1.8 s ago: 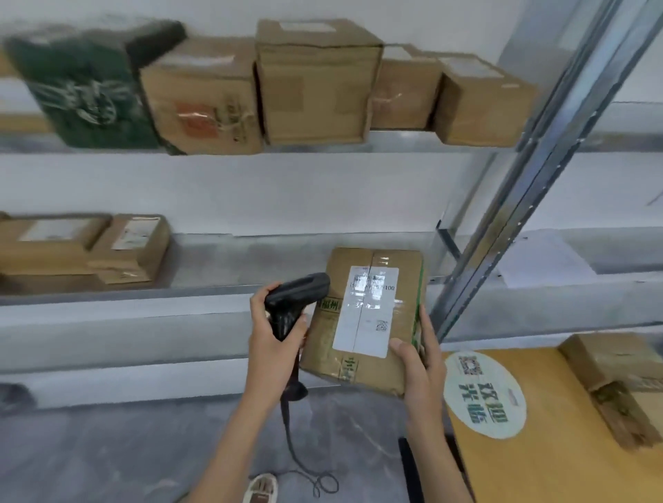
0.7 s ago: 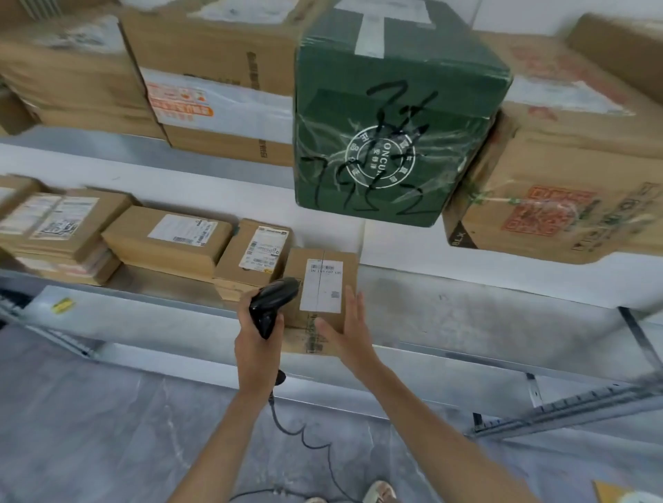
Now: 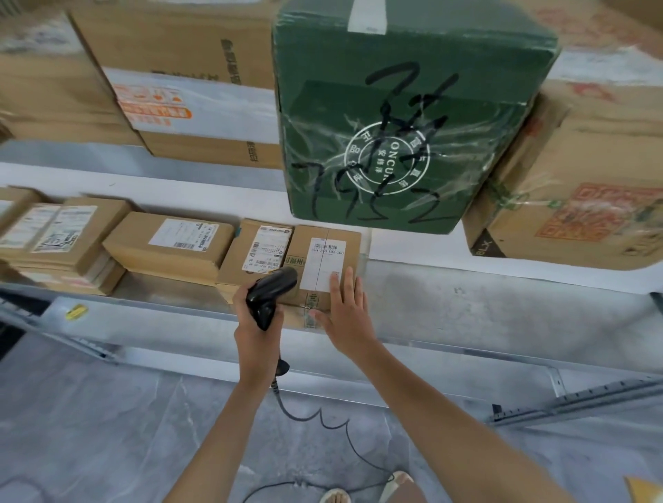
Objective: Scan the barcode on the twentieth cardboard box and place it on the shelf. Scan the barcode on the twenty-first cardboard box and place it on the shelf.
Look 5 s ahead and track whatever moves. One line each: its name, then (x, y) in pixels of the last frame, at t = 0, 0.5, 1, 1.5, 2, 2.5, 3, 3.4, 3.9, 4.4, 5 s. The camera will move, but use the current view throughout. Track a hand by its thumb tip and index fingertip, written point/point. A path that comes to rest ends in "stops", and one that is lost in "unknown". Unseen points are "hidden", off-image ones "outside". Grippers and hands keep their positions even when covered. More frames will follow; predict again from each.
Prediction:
black handheld barcode scanner: (267, 299) (366, 306) outside outside outside outside outside outside outside outside outside
left hand: (277, 310)/(260, 284) (373, 316)/(367, 284) outside outside outside outside outside outside outside outside outside
right hand: (311, 307)/(337, 271) (392, 334)/(415, 307) outside outside outside outside outside outside outside outside outside

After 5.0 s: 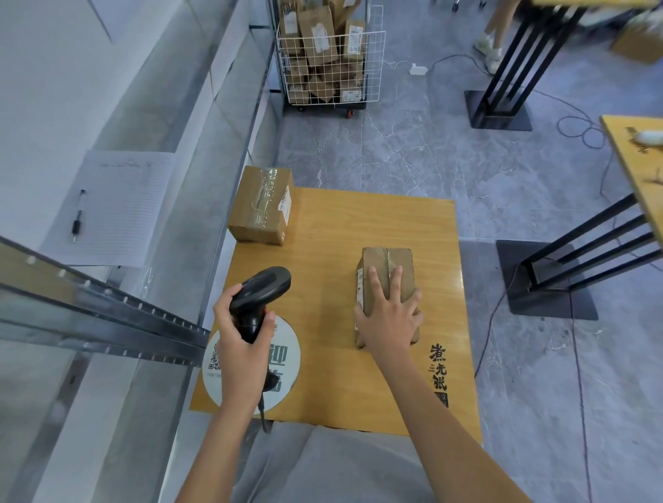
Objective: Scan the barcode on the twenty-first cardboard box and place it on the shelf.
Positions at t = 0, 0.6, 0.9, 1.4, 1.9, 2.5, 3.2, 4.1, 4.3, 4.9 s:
black handheld barcode scanner: (255, 303) (253, 287) (281, 271) (268, 267) (268, 253) (279, 243) (282, 242) (285, 244) (286, 243) (292, 238)
dark patterned cardboard box: (385, 294) (368, 282) (345, 283) (339, 272) (340, 265) (363, 258) (369, 253) (371, 252) (371, 252) (370, 243)
left hand: (272, 310)/(244, 283) (271, 295)/(242, 269) (295, 271)/(270, 252) (287, 269)/(258, 246) (288, 254)/(257, 228) (298, 254)/(271, 216) (300, 258)/(276, 218) (301, 258)/(277, 220) (303, 259)/(280, 220) (301, 258)/(288, 215)
right hand: (355, 304)/(374, 270) (372, 286)/(391, 251) (363, 287)/(381, 252) (355, 274)/(374, 237) (359, 273)/(381, 237) (357, 273)/(385, 232) (362, 265)/(391, 227) (364, 267)/(392, 226) (366, 266)/(393, 226) (370, 253)/(391, 211)

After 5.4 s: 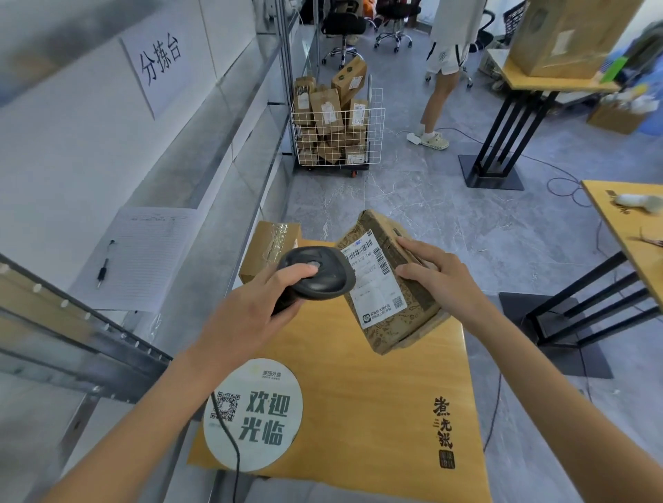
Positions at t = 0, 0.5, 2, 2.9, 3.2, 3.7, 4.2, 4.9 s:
black handheld barcode scanner: (309, 278) (316, 279) (205, 338) hidden hidden hidden hidden hidden
dark patterned cardboard box: (388, 282) (385, 290) (287, 314) hidden hidden hidden hidden outside
left hand: (300, 303)/(312, 263) (300, 305)/(319, 267) (234, 334)/(177, 319) unknown
right hand: (395, 266)/(394, 237) (389, 271)/(385, 242) (323, 300)/(326, 266) unknown

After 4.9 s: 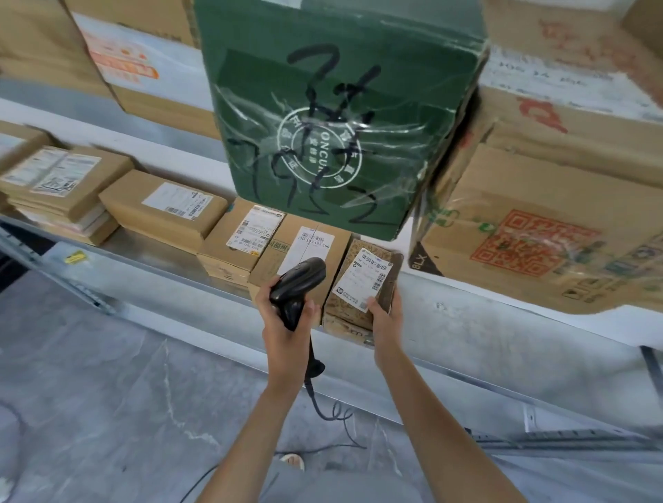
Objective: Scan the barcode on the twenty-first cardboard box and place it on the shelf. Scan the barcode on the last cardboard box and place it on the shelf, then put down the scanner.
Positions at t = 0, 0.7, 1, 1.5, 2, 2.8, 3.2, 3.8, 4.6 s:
black handheld barcode scanner: (294, 292) (283, 297) (331, 300) outside outside outside outside outside outside
left hand: (309, 301)/(282, 276) (297, 309)/(276, 277) (339, 317)/(331, 281) outside unknown
right hand: (368, 301)/(390, 285) (376, 294)/(403, 287) (406, 316)/(432, 306) outside outside outside outside outside outside

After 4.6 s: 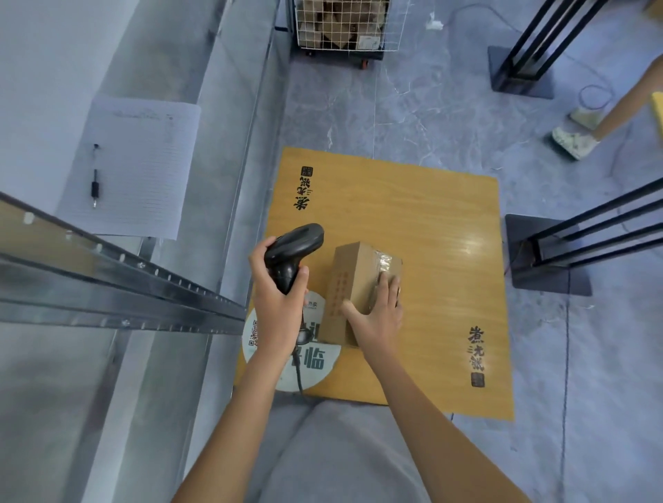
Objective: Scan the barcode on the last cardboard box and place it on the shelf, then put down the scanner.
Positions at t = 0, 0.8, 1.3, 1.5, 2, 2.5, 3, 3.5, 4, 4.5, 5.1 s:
black handheld barcode scanner: (288, 257) (312, 282) (311, 282) (308, 281) (291, 266) (292, 267) (293, 262) (291, 242) (292, 237) (274, 222) (308, 204)
small cardboard box with clear tape: (360, 292) (398, 295) (401, 293) (399, 295) (363, 269) (377, 262) (372, 258) (361, 244) (361, 240) (392, 217) (403, 218)
left hand: (303, 265)/(275, 238) (324, 294)/(305, 262) (323, 293)/(304, 262) (319, 293)/(299, 261) (309, 265)/(274, 242) (313, 265)/(276, 241) (317, 263)/(282, 237) (315, 247)/(275, 212) (316, 244)/(277, 208) (295, 238)/(262, 192) (303, 231)/(307, 182)
right hand: (344, 301)/(386, 271) (390, 309)/(405, 279) (380, 314)/(399, 282) (390, 305)/(412, 276) (380, 281)/(415, 247) (318, 298)/(413, 246) (343, 289)/(384, 237) (361, 269)/(382, 220) (347, 272)/(378, 212) (389, 249)/(406, 185) (407, 239)/(404, 179)

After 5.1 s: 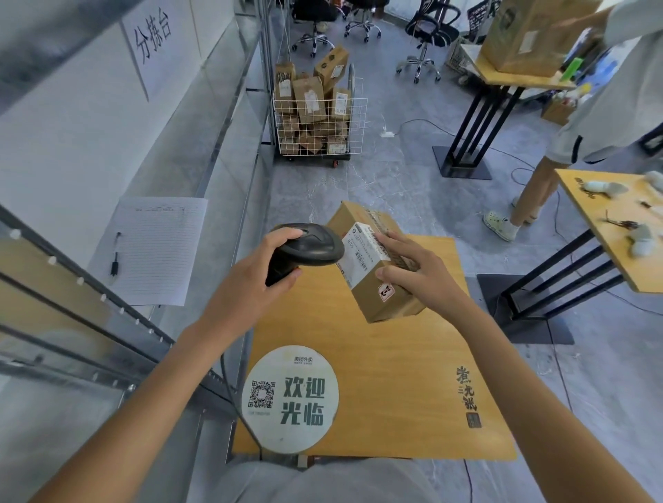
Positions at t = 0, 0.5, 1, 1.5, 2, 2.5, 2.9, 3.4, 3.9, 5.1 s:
black handheld barcode scanner: (302, 251) (319, 256) (322, 256) (320, 256) (318, 256) (287, 247) (286, 265) (272, 399) outside hidden
small cardboard box with clear tape: (375, 261) (384, 258) (383, 258) (381, 258) (379, 257) (377, 256) (346, 264) (339, 350) outside hidden
left hand: (299, 274)/(302, 234) (310, 281)/(317, 242) (313, 281)/(318, 241) (311, 282)/(319, 243) (310, 280)/(317, 240) (302, 262)/(280, 227) (307, 266)/(272, 245) (299, 378)/(239, 390) outside unknown
right hand: (378, 272)/(371, 232) (388, 267)/(382, 230) (388, 268)/(383, 231) (382, 266)/(383, 232) (384, 266)/(381, 231) (388, 261)/(386, 230) (360, 265)/(356, 239) (339, 377)/(340, 296) outside outside

